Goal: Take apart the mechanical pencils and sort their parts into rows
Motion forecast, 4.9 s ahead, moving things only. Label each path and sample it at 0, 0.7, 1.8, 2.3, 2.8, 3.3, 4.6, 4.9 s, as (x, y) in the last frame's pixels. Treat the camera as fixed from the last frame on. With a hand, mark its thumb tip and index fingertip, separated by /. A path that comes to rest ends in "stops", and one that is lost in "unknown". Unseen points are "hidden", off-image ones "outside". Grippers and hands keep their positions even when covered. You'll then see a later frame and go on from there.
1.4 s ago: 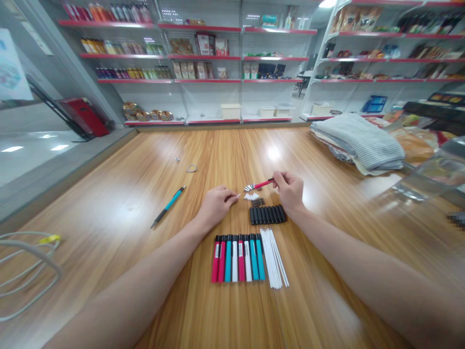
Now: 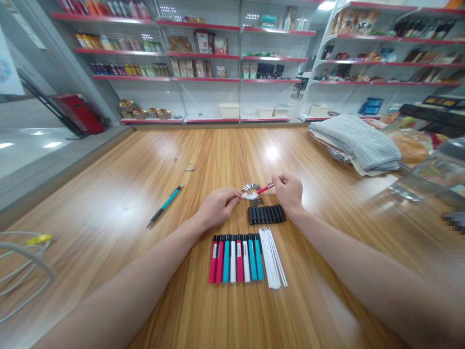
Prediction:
red pencil barrel: (265, 188) (252, 192) (206, 226) (204, 250) (206, 261) stops
left hand: (239, 200)/(244, 200) (243, 200)/(245, 188) (217, 222)/(215, 212) (215, 233)/(210, 231) (216, 235)/(212, 239) (242, 210)/(243, 212) (243, 206)/(250, 204) (243, 206)/(251, 204)
right hand: (275, 176)/(274, 184) (264, 181)/(262, 184) (279, 174)/(272, 178) stops

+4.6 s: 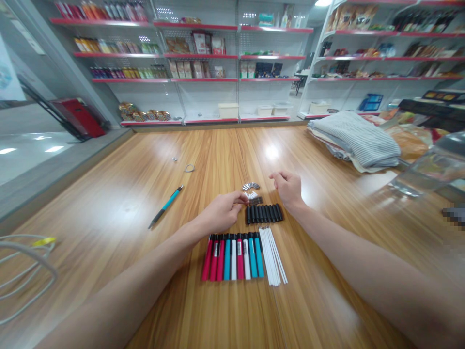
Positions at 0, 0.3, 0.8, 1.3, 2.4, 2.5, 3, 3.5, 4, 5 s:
teal mechanical pencil: (166, 207) (166, 207) (166, 207) (163, 207) (211, 178) (213, 178) (237, 184) (240, 183) (240, 189) (242, 189)
left hand: (243, 205)/(250, 203) (243, 205)/(251, 203) (243, 206)/(251, 203) (187, 197)/(186, 192) (214, 183)/(214, 177) (214, 185)/(210, 177) (222, 188)/(225, 180) (226, 188)/(226, 180) (227, 191)/(228, 193) (232, 195)/(232, 192)
right hand: (276, 175)/(271, 179) (276, 175)/(270, 179) (276, 175)/(270, 180) (276, 175)/(271, 180) (273, 176)/(269, 180) (270, 178)/(267, 175) (256, 188)/(253, 184) (264, 183)/(268, 196) (264, 182)/(275, 195) (265, 181)/(275, 196)

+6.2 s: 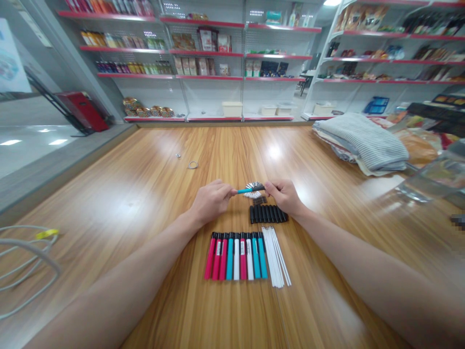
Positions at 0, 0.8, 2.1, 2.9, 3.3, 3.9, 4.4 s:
teal mechanical pencil: (246, 191) (232, 178) stops
left hand: (234, 193)/(231, 197) (221, 179)/(224, 181) stops
right hand: (266, 184)/(269, 197) (271, 182)/(267, 182) (264, 192)/(262, 191) (274, 190)/(268, 188) (273, 190)/(270, 187) (268, 190)/(269, 190) (267, 189)/(268, 189)

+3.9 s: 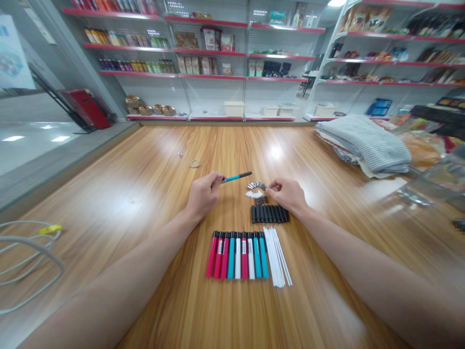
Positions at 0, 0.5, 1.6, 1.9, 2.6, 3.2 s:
teal mechanical pencil: (232, 178) (234, 180) (247, 192) (245, 189) (242, 196) (240, 196)
left hand: (222, 178)/(225, 181) (223, 179)/(227, 183) (236, 193)/(225, 203) (233, 186)/(223, 201) (249, 200)/(247, 195) (248, 202)/(249, 195)
right hand: (270, 190)/(270, 191) (269, 189)/(269, 189) (261, 190)/(262, 196) (260, 189)/(260, 189) (256, 197)/(252, 194) (259, 196)/(253, 184)

